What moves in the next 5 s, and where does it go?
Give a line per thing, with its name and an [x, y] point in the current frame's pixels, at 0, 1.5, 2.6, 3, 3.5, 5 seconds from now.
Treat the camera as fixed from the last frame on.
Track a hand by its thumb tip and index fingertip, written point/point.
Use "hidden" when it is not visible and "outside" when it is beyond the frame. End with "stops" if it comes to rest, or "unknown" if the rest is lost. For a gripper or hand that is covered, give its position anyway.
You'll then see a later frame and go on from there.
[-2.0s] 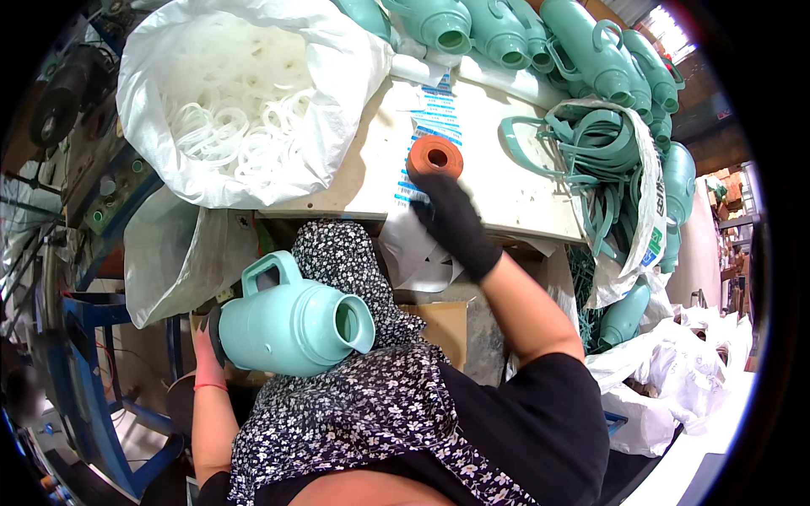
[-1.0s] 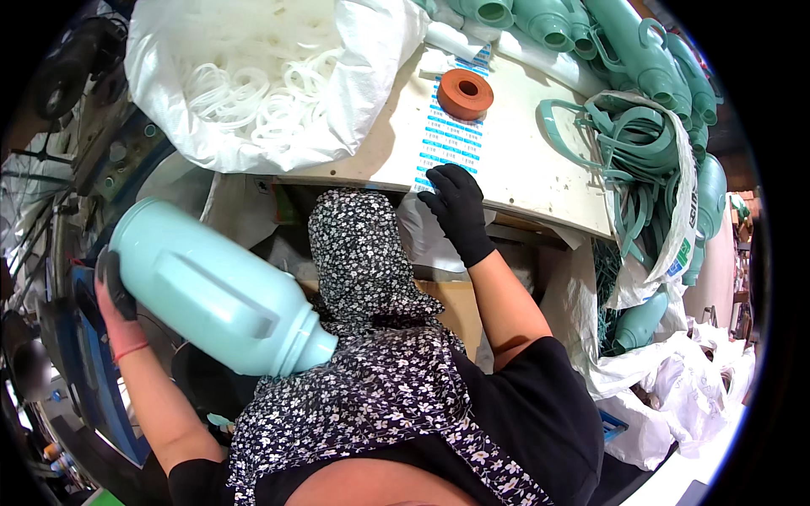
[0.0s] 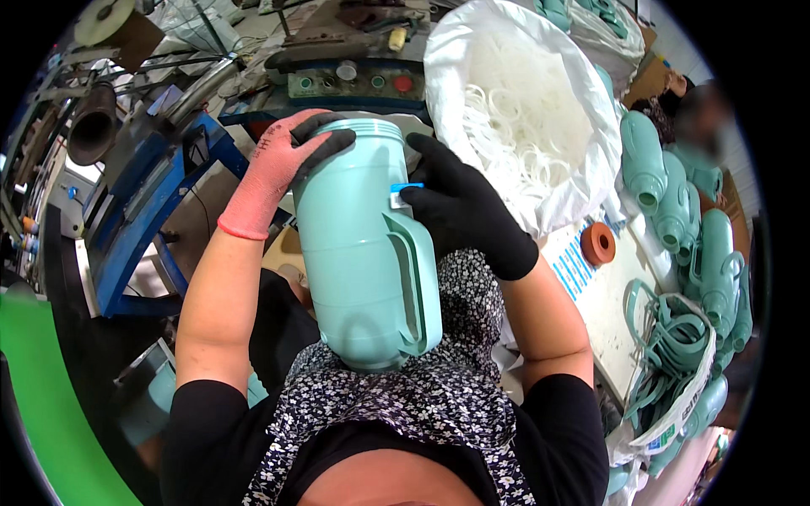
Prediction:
mint green thermos shell: [361, 247] [351, 275] [336, 294] [384, 292] [353, 311] [595, 197]
mint green arched handle: hidden [633, 247] [298, 153] [372, 146] [318, 183] hidden
left hand: [340, 137]/[341, 122] [336, 283]/[305, 210] [313, 375]/[308, 326] [343, 238]/[345, 222] [348, 225]/[346, 203] [284, 222]/[291, 192]
right hand: [408, 199]/[407, 152] [609, 279]/[629, 265] [354, 220]/[342, 217] [446, 228]/[423, 225] [441, 299]/[419, 236] [633, 299]/[637, 282]

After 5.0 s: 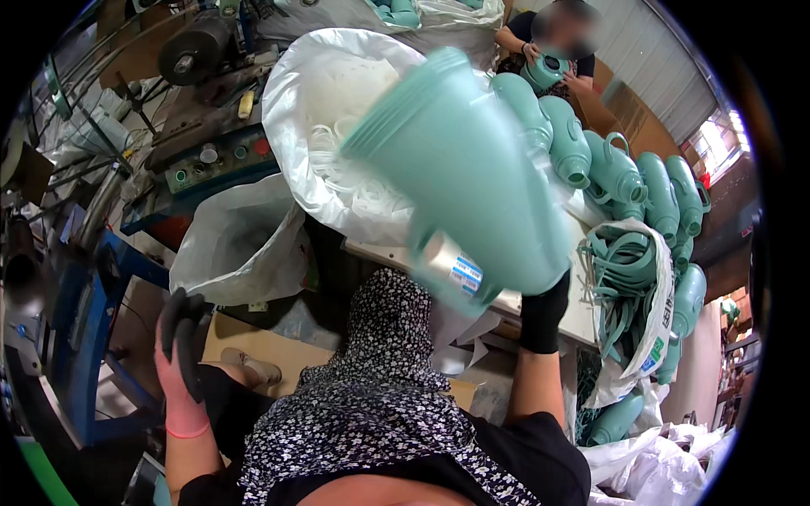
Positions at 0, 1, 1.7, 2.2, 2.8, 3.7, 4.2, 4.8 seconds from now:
mint green thermos shell: [462, 183] hidden hidden [486, 117] stops
mint green thermos shell: hidden outside [154, 439] [242, 372] [259, 361] [190, 315] [273, 360] [294, 352]
left hand: [187, 326]/[185, 296] outside outside/[175, 497] [176, 412]/[181, 384] [291, 385]/[255, 334] [186, 370]/[153, 356] [290, 378]/[263, 323] [353, 386]/[355, 335]
right hand: [551, 256]/[550, 236] [296, 322]/[283, 305] [284, 342]/[260, 317] [360, 297]/[354, 285] [281, 407]/[280, 386] [358, 130]/[372, 128] [318, 328]/[299, 300] [367, 386]/[357, 381]

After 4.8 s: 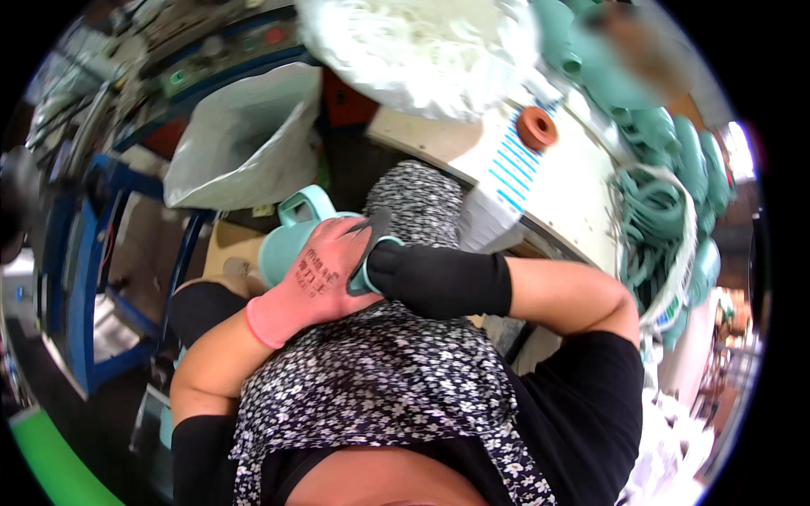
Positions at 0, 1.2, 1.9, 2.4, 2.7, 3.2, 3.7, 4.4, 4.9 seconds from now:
mint green thermos shell: [310, 253] [228, 228] [288, 210] [252, 208] [294, 224] [329, 217] [299, 201] [292, 222] [276, 235]
mint green arched handle: hidden hidden hidden hidden hidden hidden hidden [636, 160] [630, 143]
bunch of mint green handles: [654, 215] [654, 215] [654, 215] [654, 215] [654, 215] [654, 215] [641, 204] [621, 187] [624, 209]
blue and white sticker: hidden hidden [319, 131] [206, 203] hidden hidden hidden hidden hidden
left hand: [377, 294]/[384, 232] [121, 183]/[125, 171] [222, 111]/[221, 87] [162, 258]/[123, 241] [224, 283]/[149, 186] [286, 195]/[285, 135] [221, 229]/[211, 176] [218, 226]/[202, 199] [205, 247]/[188, 237]
right hand: [393, 294]/[382, 288] [500, 202]/[508, 191] [318, 133]/[314, 82] [347, 214]/[359, 178] [280, 297]/[261, 307] [370, 251]/[356, 229] [662, 199]/[687, 220] [629, 187]/[643, 167] [620, 158]/[630, 149]

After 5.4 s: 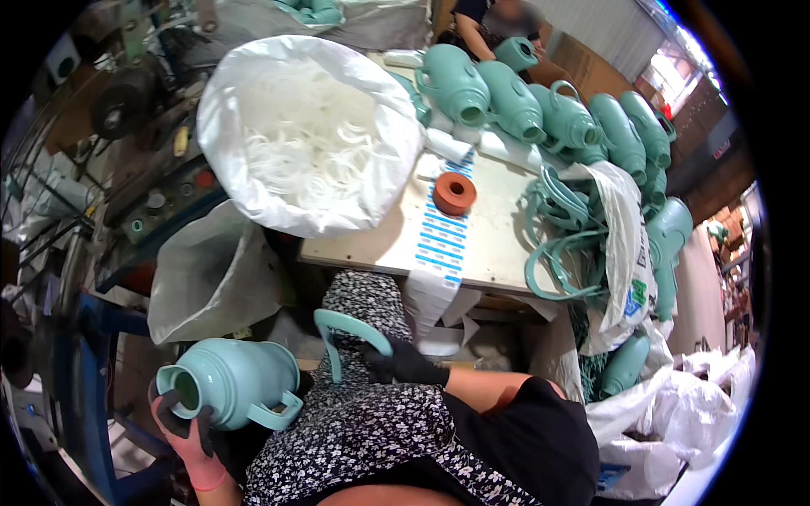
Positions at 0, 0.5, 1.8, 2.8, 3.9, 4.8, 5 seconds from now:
mint green thermos shell: [234, 382] [223, 408] [259, 381] [278, 376] hidden hidden hidden
mint green arched handle: [344, 323] [145, 227] [167, 265] [225, 278] hidden hidden hidden
left hand: [204, 412]/[169, 394] [247, 444]/[197, 441] [207, 364]/[203, 348] [206, 344]/[176, 316] [211, 447]/[199, 434] outside outside
right hand: [365, 355]/[363, 346] [224, 276]/[214, 287] [252, 299]/[245, 306] [264, 381]/[244, 315] [371, 214]/[359, 197] [267, 336]/[251, 322] [260, 359]/[243, 352]

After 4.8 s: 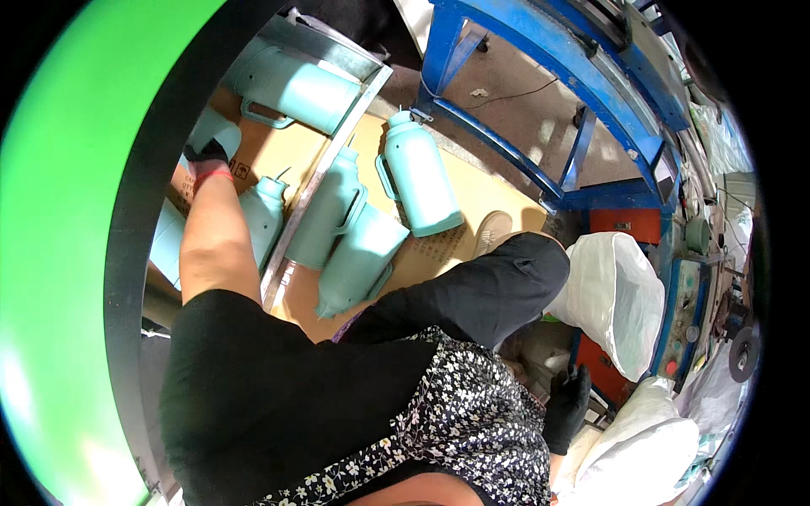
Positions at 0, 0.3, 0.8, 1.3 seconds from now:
mint green thermos shell: [215, 132] [245, 119] [559, 358] [561, 416]
left hand: [204, 131]/[214, 125] [226, 152]/[240, 136] [500, 283]/[522, 269] [569, 323]/[576, 327]
right hand: [564, 379]/[578, 362] [555, 369]/[567, 351] [599, 453]/[616, 435] [541, 496]/[555, 493]

